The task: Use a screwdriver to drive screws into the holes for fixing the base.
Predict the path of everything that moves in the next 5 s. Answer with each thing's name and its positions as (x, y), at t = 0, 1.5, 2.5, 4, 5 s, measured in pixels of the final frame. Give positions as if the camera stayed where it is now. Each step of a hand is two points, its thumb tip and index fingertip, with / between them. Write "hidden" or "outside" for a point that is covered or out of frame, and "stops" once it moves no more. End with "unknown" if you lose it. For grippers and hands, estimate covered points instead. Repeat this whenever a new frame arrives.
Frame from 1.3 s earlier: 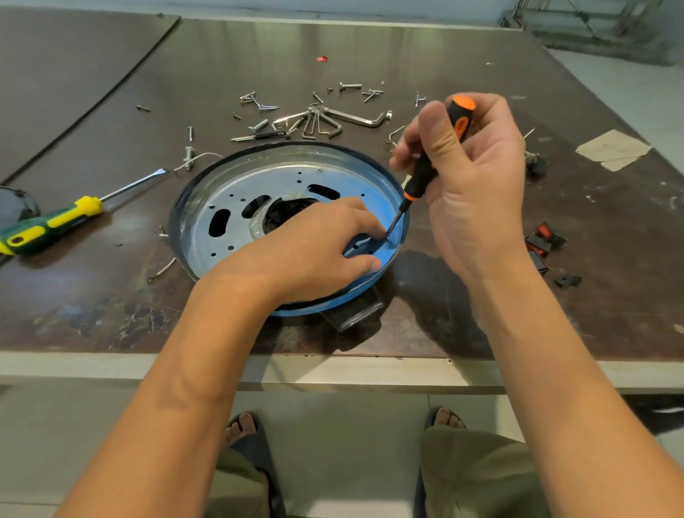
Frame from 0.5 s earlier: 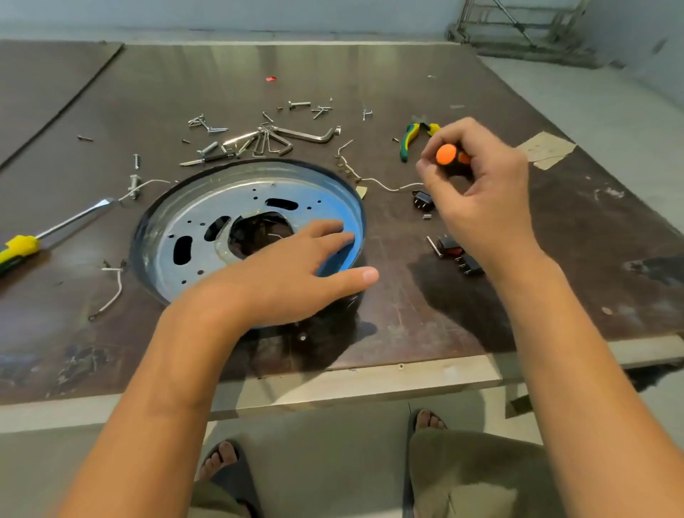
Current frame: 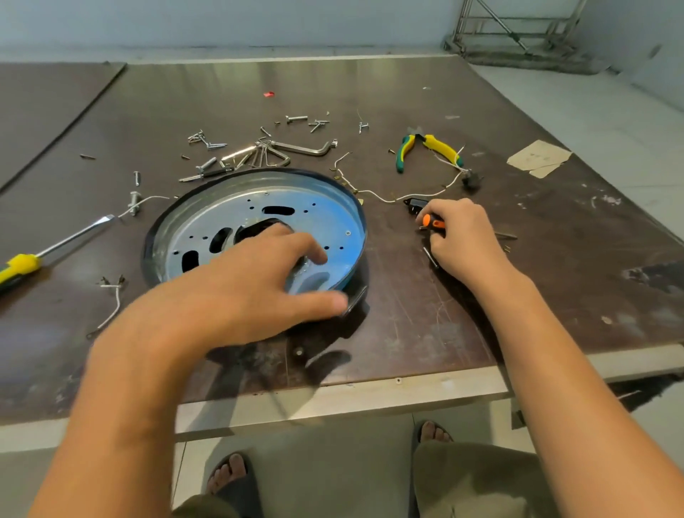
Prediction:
round blue and black appliance base: (256, 246) (211, 149) (238, 138) (214, 149) (220, 147)
black and orange screwdriver: (440, 225) (333, 183) (344, 177) (357, 202) (382, 208)
small silver screw: hidden (273, 177) (295, 158) (314, 190) hidden
left hand: (348, 298)/(331, 254) (144, 147)/(176, 132) (225, 169)/(234, 159) (109, 170)/(131, 149) (106, 174)/(127, 155)
right hand: (441, 234)/(416, 221) (281, 181)/(287, 150) (301, 159)/(315, 137) (317, 190)/(319, 170) (348, 200)/(335, 159)

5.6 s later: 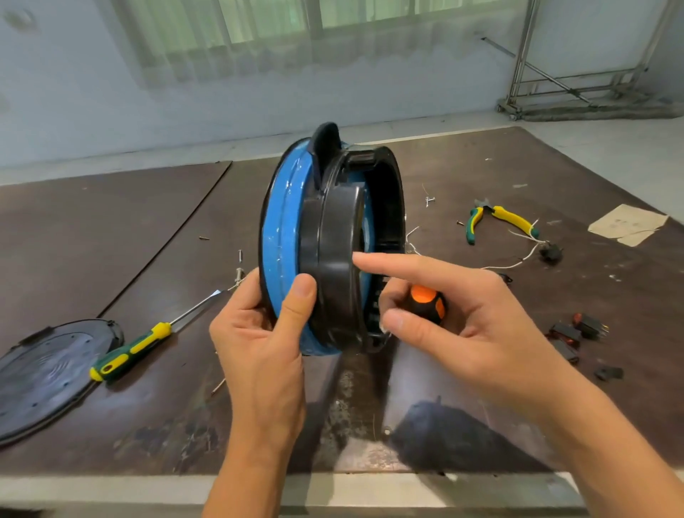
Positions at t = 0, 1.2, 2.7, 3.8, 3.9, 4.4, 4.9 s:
round blue and black appliance base: (331, 244) (358, 252) (353, 253) (290, 271) (301, 264) (358, 238) (375, 240)
black and orange screwdriver: (427, 307) (472, 323) (466, 311) (397, 332) (402, 327) (439, 332) (440, 317)
left hand: (308, 278)/(312, 272) (368, 341)/(377, 340) (374, 325)/(373, 299) (234, 265)/(252, 247) (259, 261)/(279, 251) (351, 309)/(366, 298) (345, 302)/(358, 302)
right hand: (387, 312)/(360, 259) (451, 338)/(448, 324) (435, 315)/(419, 296) (364, 340)/(355, 309) (372, 337)/(360, 309) (403, 308)/(388, 269) (406, 289)/(405, 270)

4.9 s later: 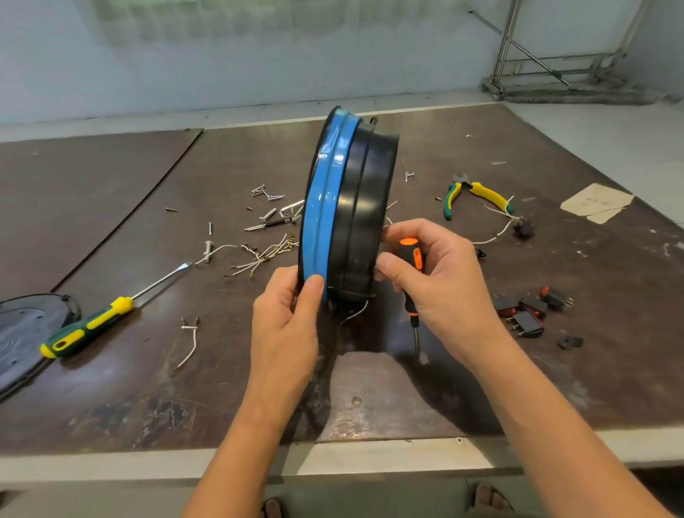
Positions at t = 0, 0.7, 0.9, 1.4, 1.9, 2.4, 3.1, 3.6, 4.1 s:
round blue and black appliance base: (347, 208) (286, 217) (285, 217) (304, 214) (311, 214) (322, 212) (287, 231) (265, 296) (243, 301)
black and orange screwdriver: (411, 288) (389, 289) (384, 289) (381, 279) (392, 280) (400, 279) (410, 312) (418, 362) (398, 372)
small silver screw: (365, 278) (356, 263) (347, 264) (344, 249) (361, 239) (366, 245) hidden hidden hidden
left hand: (316, 273)/(329, 274) (276, 269)/(291, 261) (271, 268)/(285, 264) (304, 270)/(304, 245) (325, 275)/(315, 243) (325, 266)/(318, 243) (328, 269)/(321, 258) (348, 303)/(345, 302) (327, 315)/(320, 317)
right hand: (378, 259)/(377, 240) (359, 258)/(368, 241) (351, 264)/(362, 241) (349, 251)/(362, 230) (368, 238)/(377, 227) (366, 250)/(380, 232) (368, 266)/(373, 253) (361, 315)/(368, 326) (346, 322)/(357, 323)

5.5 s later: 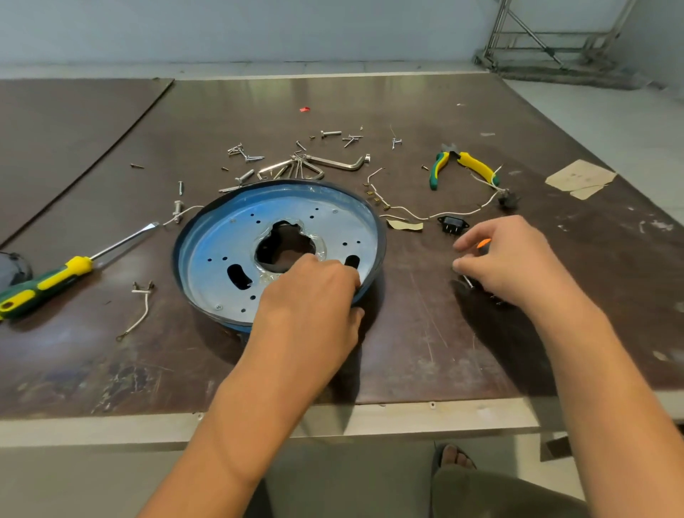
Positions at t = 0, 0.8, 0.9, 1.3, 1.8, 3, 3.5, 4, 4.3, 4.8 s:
black and orange screwdriver: (484, 247) (446, 269) (436, 270) (428, 282) (419, 277) (386, 269) (398, 248) (393, 254) (394, 254) (427, 209)
small silver screw: hidden (385, 245) (380, 248) (356, 261) (349, 246) (349, 286) stops
left hand: (369, 294)/(357, 284) (372, 278)/(375, 231) (372, 278)/(380, 245) (349, 257)/(345, 255) (347, 252)/(345, 253) (351, 309)/(324, 308) (341, 274)/(362, 266) (363, 271)/(346, 284) (344, 284)/(366, 274) (328, 277)/(359, 278)
right hand: (455, 265)/(457, 254) (389, 251)/(383, 237) (379, 259)/(369, 240) (356, 257)/(353, 230) (360, 230)/(357, 231) (350, 269)/(344, 277) (368, 242)/(357, 241) (361, 251)/(352, 249) (362, 253)/(354, 248) (434, 160)/(427, 134)

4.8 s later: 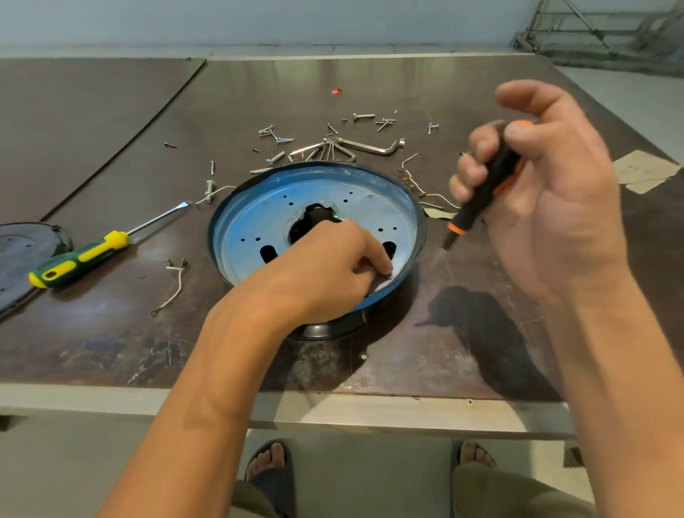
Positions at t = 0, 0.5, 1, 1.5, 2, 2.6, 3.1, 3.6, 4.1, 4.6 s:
black and orange screwdriver: (483, 192) (437, 203) (428, 209) (434, 208) (410, 198) (409, 201) (392, 209) (417, 211) (407, 210) (414, 212)
right hand: (497, 137)/(491, 107) (438, 173)/(434, 145) (429, 184)/(421, 157) (439, 176)/(441, 151) (437, 139)/(398, 136) (441, 138)/(398, 137) (392, 165)/(382, 146) (403, 162)/(423, 148) (407, 157)/(414, 149) (420, 146)/(423, 147)

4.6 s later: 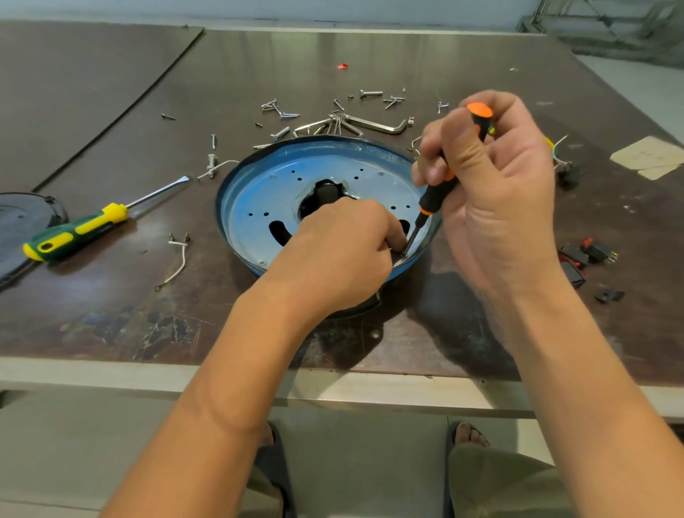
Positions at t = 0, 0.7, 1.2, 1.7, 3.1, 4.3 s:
left hand: (375, 237)/(408, 238) (376, 239)/(408, 237) (373, 238)/(407, 238) (376, 237)/(407, 238) (376, 239)/(408, 240) (384, 239)/(413, 206)
right hand: (452, 111)/(454, 113) (426, 126)/(455, 118) (460, 103)/(453, 112) (474, 110)/(432, 108) (439, 125)/(456, 114) (432, 127)/(465, 116)

